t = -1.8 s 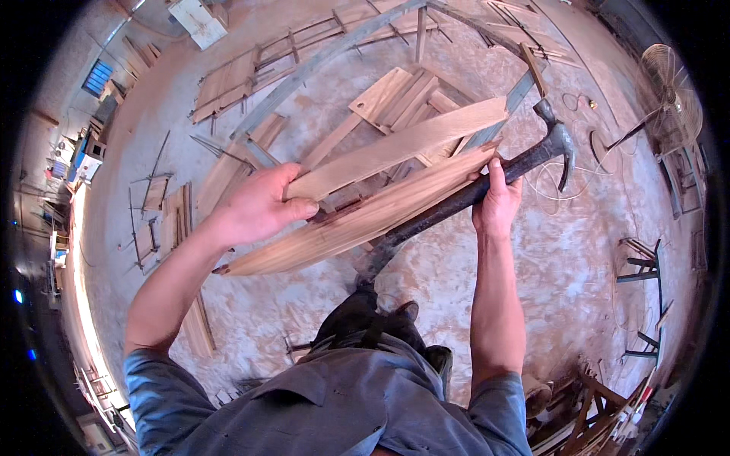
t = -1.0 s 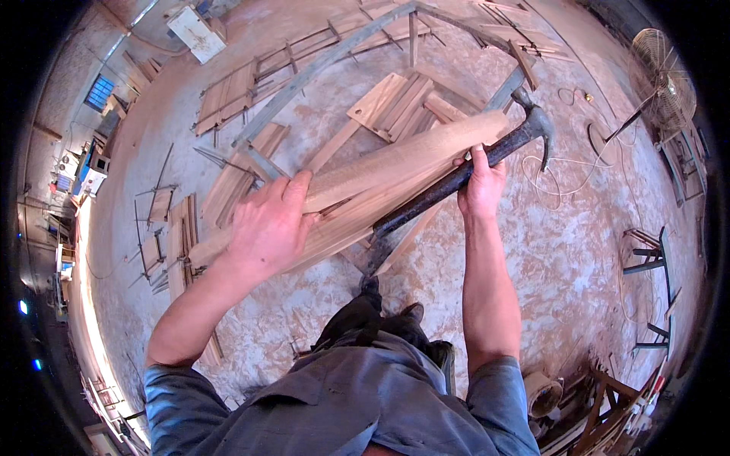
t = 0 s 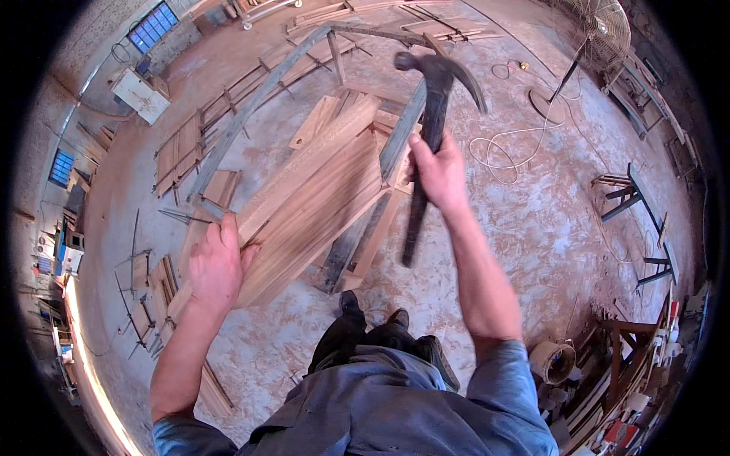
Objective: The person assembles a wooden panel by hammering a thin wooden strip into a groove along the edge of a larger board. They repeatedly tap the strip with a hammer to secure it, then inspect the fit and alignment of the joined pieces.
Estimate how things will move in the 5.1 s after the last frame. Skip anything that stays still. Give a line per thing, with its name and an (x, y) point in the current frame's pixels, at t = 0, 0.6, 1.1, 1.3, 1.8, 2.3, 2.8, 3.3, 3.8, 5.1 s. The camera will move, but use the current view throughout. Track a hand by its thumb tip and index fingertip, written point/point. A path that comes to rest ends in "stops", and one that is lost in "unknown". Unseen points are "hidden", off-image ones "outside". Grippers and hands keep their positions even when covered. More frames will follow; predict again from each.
claw hammer: (431, 131) (366, 94) (307, 152) (284, 127) (297, 171) (287, 157) (271, 131) (268, 189) (267, 182) (468, 322)
large wooden panel: (310, 214) (314, 208) (298, 226) (302, 220) (286, 244) (283, 241) (286, 238) (286, 241) (285, 240) (282, 194)
thin wooden edge strip: (279, 186) (265, 200) (256, 213) (257, 213) (253, 217) (251, 217) (253, 212) (254, 218) (253, 218) (249, 146)
left hand: (249, 251)/(227, 216) (255, 246)/(233, 219) (259, 245)/(237, 221) (259, 245)/(237, 220) (247, 254)/(239, 225) (239, 254)/(240, 231) (241, 252)/(241, 230) (244, 252)/(238, 229) (247, 253)/(239, 232) (230, 181)/(214, 179)
right hand: (412, 136)/(415, 138) (392, 121)/(414, 115) (339, 173)/(368, 161) (323, 164)/(351, 154) (329, 197)/(359, 183) (320, 181)/(349, 165) (304, 181)/(334, 163) (295, 202)/(318, 183) (300, 197)/(325, 178) (461, 325)/(467, 337)

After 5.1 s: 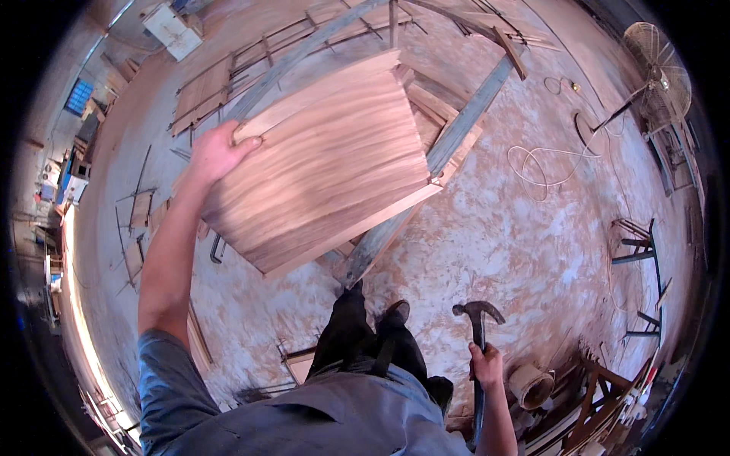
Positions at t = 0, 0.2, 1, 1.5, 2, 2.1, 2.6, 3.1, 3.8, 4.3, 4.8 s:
claw hammer: (478, 342) (467, 347) (438, 352) (442, 348) (444, 350) (442, 343) (419, 295) (379, 259) (395, 258) (394, 257) (398, 261)
large wooden panel: (319, 169) (323, 167) (335, 206) (347, 238) (353, 249) (353, 251) (355, 257) (353, 246) stops
thin wooden edge strip: (291, 105) (297, 100) (322, 129) (334, 170) (350, 178) (350, 180) (355, 187) (346, 180) stops
thin wooden edge strip: (359, 227) (359, 226) (366, 261) (365, 309) (359, 320) (360, 321) (352, 329) (351, 322) stops
left hand: (259, 143)/(240, 136) (262, 135)/(244, 131) (282, 153)/(274, 155) (301, 185)/(293, 182) (316, 188)/(305, 185) (318, 189)/(306, 187) (330, 195)/(320, 189) (256, 205)/(250, 197) (263, 259)/(274, 263) (265, 273)/(275, 275) (263, 277)/(259, 270)
right hand: (471, 344)/(474, 356) (460, 348)/(461, 361) (431, 347)/(430, 362) (435, 347)/(434, 359) (429, 359)/(431, 360) (424, 353)/(427, 355) (406, 315)/(414, 310) (382, 286)/(393, 263) (393, 278)/(401, 262) (393, 274)/(400, 260) (390, 274)/(404, 270)

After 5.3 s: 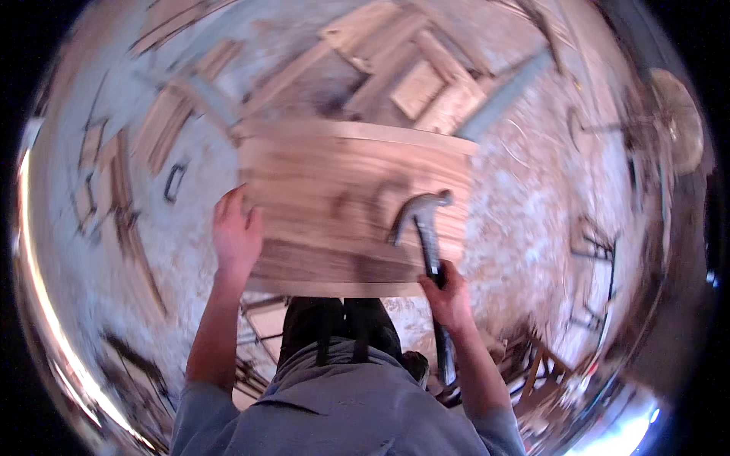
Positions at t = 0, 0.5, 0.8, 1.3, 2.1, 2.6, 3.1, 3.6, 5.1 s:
claw hammer: (432, 262) (479, 301) (563, 355) (493, 382) (481, 369) (493, 385) (489, 356) (461, 339) (342, 272)
short grooved wooden rail: hidden hidden hidden hidden outside outside outside (507, 436) (551, 387)
left hand: (257, 210)/(246, 188) (369, 220)/(369, 196) (417, 331)/(427, 306) (428, 364)/(440, 344) (458, 363)/(462, 353) (471, 396)/(474, 376) (459, 352)/(458, 344) (433, 331)/(427, 324) (529, 374)/(529, 365)
right hand: (422, 278)/(435, 267) (447, 316)/(456, 312) (528, 347)/(529, 341) (474, 357)/(464, 351) outside outside outside/(467, 455) (490, 432)/(484, 426) (531, 385)/(535, 374)

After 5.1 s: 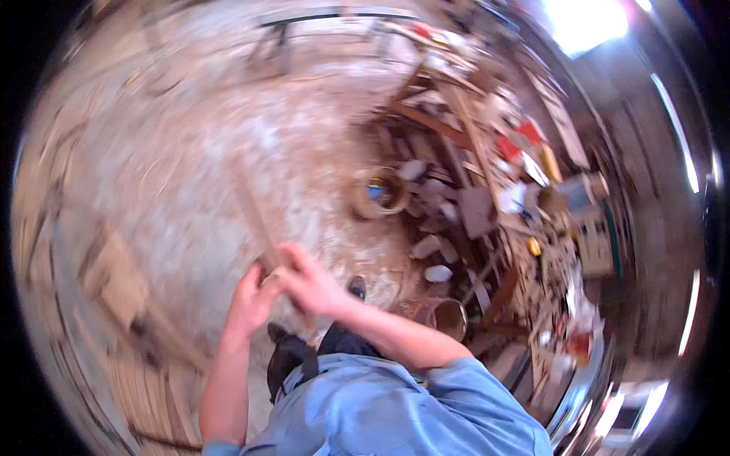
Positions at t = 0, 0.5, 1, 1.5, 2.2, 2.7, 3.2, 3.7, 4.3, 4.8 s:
short grooved wooden rail: (268, 245) (429, 190) (477, 195) (481, 197) (490, 190) (495, 190) (447, 181) (340, 270) (292, 318) (259, 299)
left hand: (263, 275)/(264, 262) (407, 206)/(400, 202) (457, 204)/(446, 198) (460, 204)/(451, 200) (470, 199)/(461, 198) (473, 205)/(462, 203) (437, 203)/(419, 204) (350, 276)/(336, 282) (306, 324)/(296, 326) (274, 318)/(269, 318)
right hand: (280, 271)/(276, 250) (512, 221)/(507, 223) (523, 204)/(518, 208) (519, 203)/(516, 207) (530, 217)/(525, 219) (527, 217)/(522, 219) (515, 217)/(509, 223) (454, 181)/(447, 191) (409, 216)/(408, 223) (417, 203)/(416, 209)

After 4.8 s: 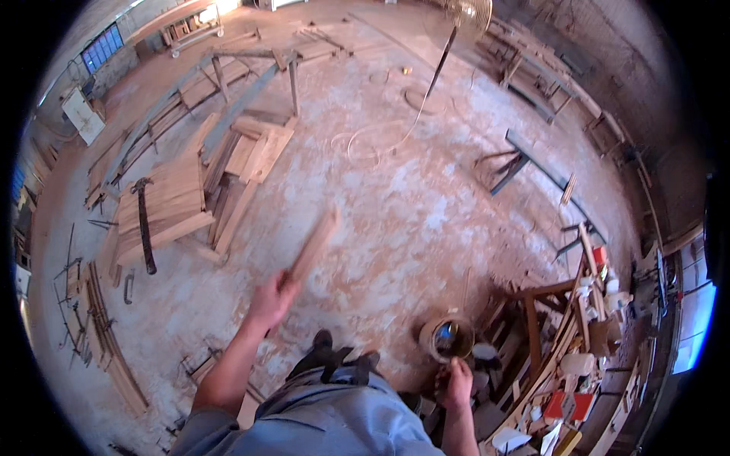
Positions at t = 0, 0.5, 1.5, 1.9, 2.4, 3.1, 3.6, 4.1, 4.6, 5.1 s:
claw hammer: (144, 222) (144, 222) (144, 222) (144, 222) (144, 222) (144, 222) (144, 222) (143, 219) (138, 206) (209, 150)
short grooved wooden rail: (306, 260) (373, 295) outside hidden hidden hidden hidden hidden hidden hidden
left hand: (294, 283)/(292, 281) (376, 306)/(375, 292) (401, 312)/(394, 306) (387, 326)/(382, 313) (413, 239)/(392, 176) (242, 328)/(239, 316) (189, 317)/(190, 317) (168, 259)/(165, 266) (172, 248)/(172, 257) (160, 260)/(170, 266)
right hand: (453, 359)/(447, 362) (386, 356)/(420, 332) outside outside (507, 423)/(504, 423) (486, 344)/(485, 343) (276, 257)/(279, 254) (170, 230)/(175, 236) (152, 224)/(156, 228) (216, 160)/(220, 162)

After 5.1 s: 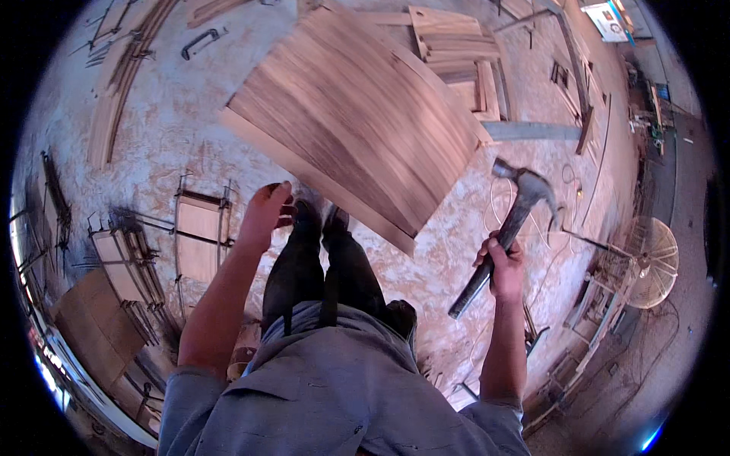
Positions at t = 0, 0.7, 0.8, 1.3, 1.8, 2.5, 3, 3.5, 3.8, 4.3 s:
claw hammer: (505, 234) (451, 239) (451, 244) (457, 240) (447, 259) (448, 260) (444, 260) (451, 257) (507, 254) (492, 153)
large wooden panel: (359, 125) (376, 140) (376, 139) (378, 141) (375, 134) (380, 140) (379, 139) (378, 141) (383, 140) (376, 145)
thin wooden edge strip: (416, 66) (455, 97) (453, 98) (445, 88) (437, 82) (441, 90) (443, 90) (443, 93) (448, 93) (440, 95)
thin wooden edge strip: (314, 179) (315, 193) (312, 195) (315, 195) (313, 190) (312, 193) (312, 193) (308, 197) stops
left hand: (292, 187)/(293, 191) (332, 184)/(328, 178) (328, 185)/(327, 179) (336, 189)/(332, 185) (341, 191)/(335, 185) (343, 194)/(338, 187) (343, 194)/(335, 190) (339, 198)/(333, 195) (337, 198)/(330, 193) (338, 199)/(328, 193)
right hand: (490, 235)/(488, 239) (434, 236)/(433, 247) (429, 239)/(430, 248) (428, 228)/(431, 235) (418, 243)/(418, 244) (412, 251)/(416, 252) (412, 249)/(415, 252) (430, 250)/(436, 253) (491, 255)/(494, 258) (479, 145)/(476, 147)

